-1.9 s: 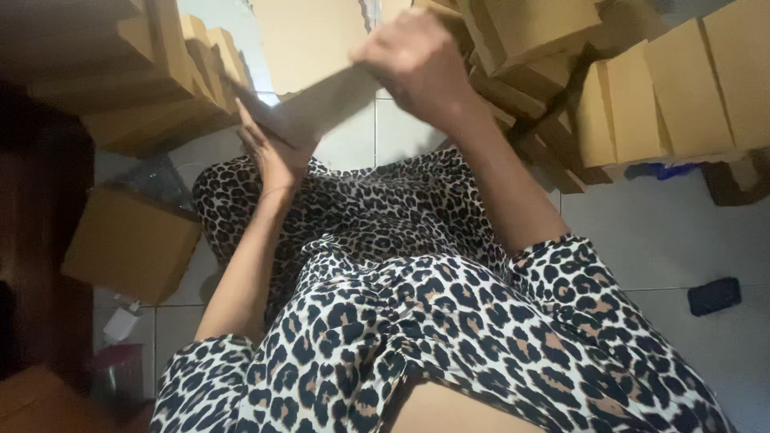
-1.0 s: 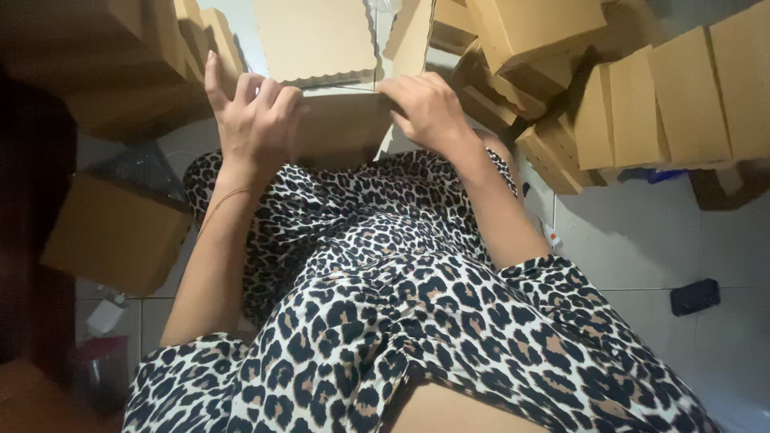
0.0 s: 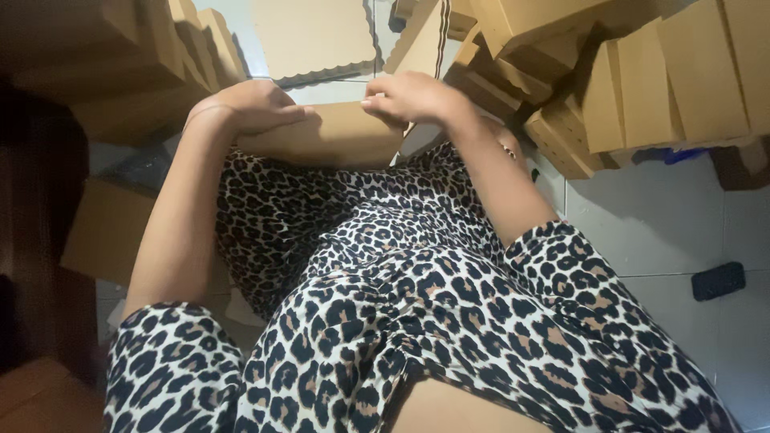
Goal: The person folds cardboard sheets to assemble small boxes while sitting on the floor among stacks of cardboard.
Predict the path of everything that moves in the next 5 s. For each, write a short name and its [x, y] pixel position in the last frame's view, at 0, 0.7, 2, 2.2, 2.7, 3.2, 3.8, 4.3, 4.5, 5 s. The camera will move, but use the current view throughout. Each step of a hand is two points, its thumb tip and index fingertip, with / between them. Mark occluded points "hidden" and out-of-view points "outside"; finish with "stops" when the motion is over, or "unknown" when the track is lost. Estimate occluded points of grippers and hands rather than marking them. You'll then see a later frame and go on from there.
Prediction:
brown cardboard box blank: [367, 126] [369, 130] [350, 127] [350, 127] [348, 107] [343, 105] [372, 107] [379, 112] [390, 106] [387, 116]
left hand: [313, 114]/[292, 122] [301, 83]/[282, 82] [293, 136]/[281, 104] [273, 139]/[256, 103] [233, 132]/[242, 142] [261, 159]/[206, 120] [276, 134]/[276, 134] [286, 133]/[282, 133] [334, 150]/[331, 108] [356, 124]/[359, 97]
right hand: [367, 107]/[369, 102] [334, 137]/[331, 127] [351, 134]/[333, 122] [345, 135]/[336, 124] [276, 152]/[271, 105] [279, 156]/[270, 133] [302, 137]/[297, 131] [356, 130]/[342, 119] [348, 122]/[341, 103] [449, 103]/[434, 92]

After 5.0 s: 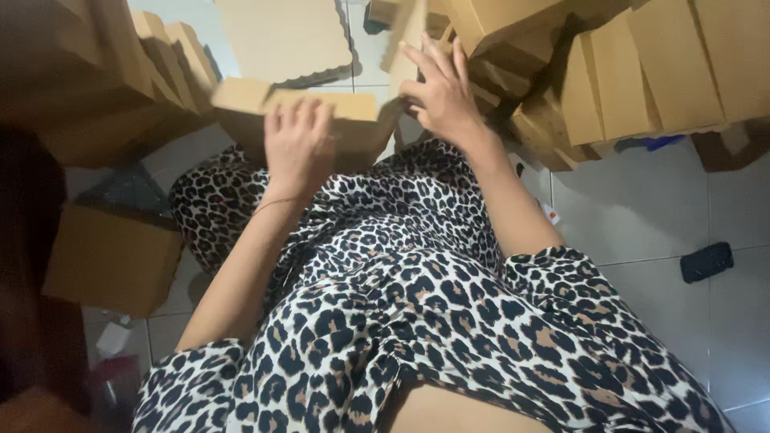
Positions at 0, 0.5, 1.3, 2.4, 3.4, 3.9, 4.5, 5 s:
brown cardboard box blank: [359, 124] [352, 133] [345, 152] [346, 122] [348, 150] [351, 150] [353, 149] [356, 145]
left hand: [328, 135]/[328, 108] [356, 142]/[335, 76] [349, 144]/[350, 136] [326, 118]/[327, 112] [345, 143]/[324, 148] [353, 139]/[351, 139] [349, 139]/[339, 139] [373, 137]/[373, 123]
right hand: [420, 104]/[404, 95] [377, 121]/[379, 109] [372, 145]/[373, 134] [396, 107]/[394, 104] [374, 144]/[352, 94] [381, 134]/[383, 124] [392, 121]/[396, 113] [459, 105]/[442, 89]

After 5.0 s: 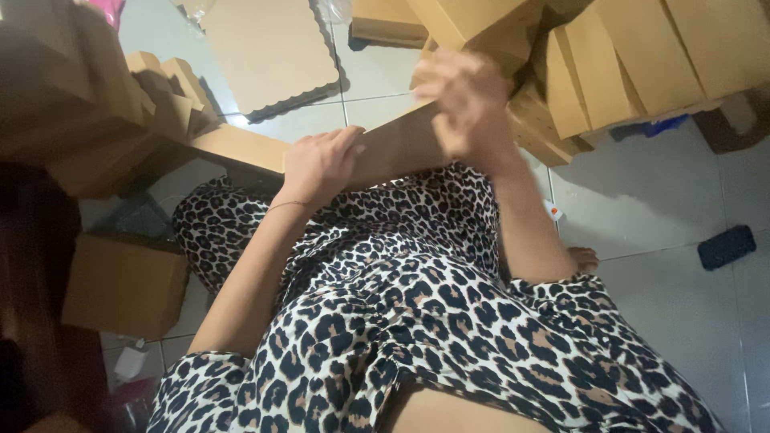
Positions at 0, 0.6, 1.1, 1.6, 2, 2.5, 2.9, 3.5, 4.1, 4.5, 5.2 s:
brown cardboard box blank: [343, 156] [315, 144] [306, 154] [338, 120] [301, 84] [280, 138] [362, 100] [374, 118] [348, 118] [347, 115] [339, 133]
left hand: [360, 148]/[359, 134] [396, 126]/[396, 111] [393, 138]/[386, 130] [342, 97]/[350, 78] [222, 95]/[211, 68] [202, 114]/[97, 95] [260, 138]/[176, 109] [311, 196]/[298, 185] [286, 181]/[294, 178] [329, 177]/[330, 161] [289, 136]/[291, 136]
right hand: [439, 111]/[419, 97] [451, 116]/[426, 79] [450, 123]/[443, 113] [451, 70]/[459, 26] [389, 64]/[395, 47] [338, 88]/[325, 65] [315, 113]/[288, 109] [345, 179]/[338, 157] [350, 172]/[336, 152] [360, 166]/[349, 158] [318, 119]/[330, 102]

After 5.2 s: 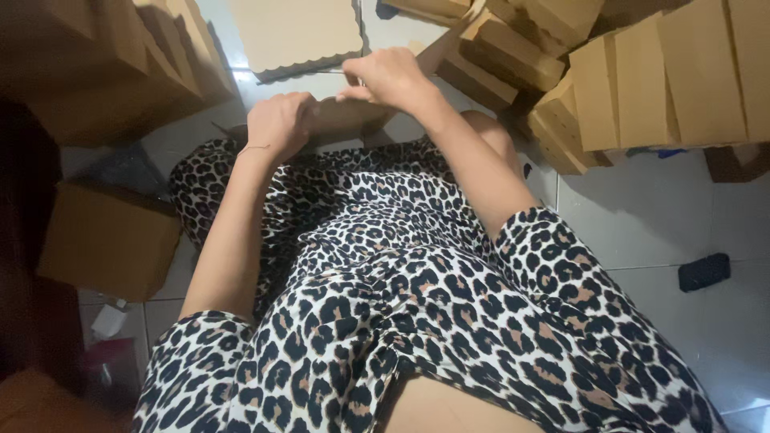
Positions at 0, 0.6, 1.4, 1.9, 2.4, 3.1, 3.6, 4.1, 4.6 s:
brown cardboard box blank: [361, 114] [349, 121] [335, 136] [327, 139] [322, 139] [317, 138] [317, 142] [312, 142] [314, 147]
left hand: [309, 111]/[310, 110] [347, 124]/[345, 74] [363, 148]/[361, 129] [354, 139]/[343, 143] [345, 132]/[333, 135] [367, 146]/[365, 131] [389, 135]/[376, 126] [402, 134]/[407, 110] [407, 135]/[398, 131]
right hand: [342, 97]/[356, 81] [371, 94]/[377, 88] [363, 98]/[366, 92] [379, 142]/[373, 133] [374, 134]/[361, 126] [405, 132]/[391, 115] [432, 134]/[421, 112] [438, 101]/[425, 87] [405, 102]/[415, 99]

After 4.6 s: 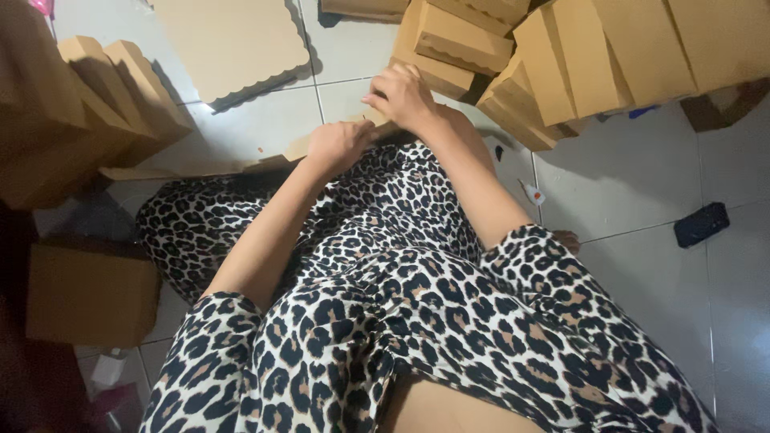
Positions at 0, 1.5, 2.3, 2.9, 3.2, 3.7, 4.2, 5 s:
brown cardboard box blank: [283, 162] [298, 156] [318, 142] [329, 141] [327, 137] [327, 132] [334, 137] [338, 140]
left hand: [374, 135]/[365, 132] [359, 131]/[361, 107] [264, 158]/[266, 160] [263, 153]/[265, 155] [262, 152]/[260, 153] [265, 149]/[262, 146] [296, 146]/[298, 150] [308, 152]/[293, 153]
right hand: [366, 103]/[376, 98] [425, 112]/[398, 103] [416, 101]/[409, 73] [326, 135]/[336, 134] [314, 127]/[327, 104] [329, 148]/[304, 129] [322, 148]/[315, 140] [332, 151]/[326, 145]

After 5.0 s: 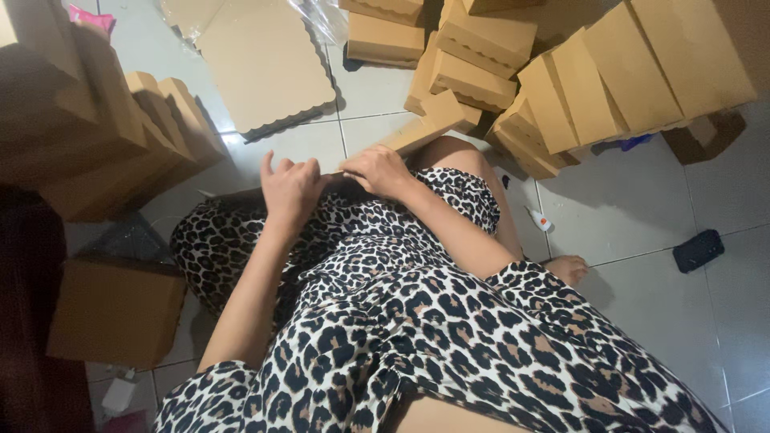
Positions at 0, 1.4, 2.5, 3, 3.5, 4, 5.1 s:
left hand: [327, 176]/[313, 177] [289, 195]/[269, 162] [284, 197]/[279, 178] [274, 197]/[275, 192] [253, 194]/[259, 197] [262, 191]/[257, 194] [239, 170]/[227, 147]
right hand: [348, 176]/[343, 171] [307, 166]/[324, 172] [308, 188]/[300, 177] [298, 200]/[291, 194] [313, 185]/[304, 179] [334, 182]/[334, 184] [273, 171]/[264, 161]

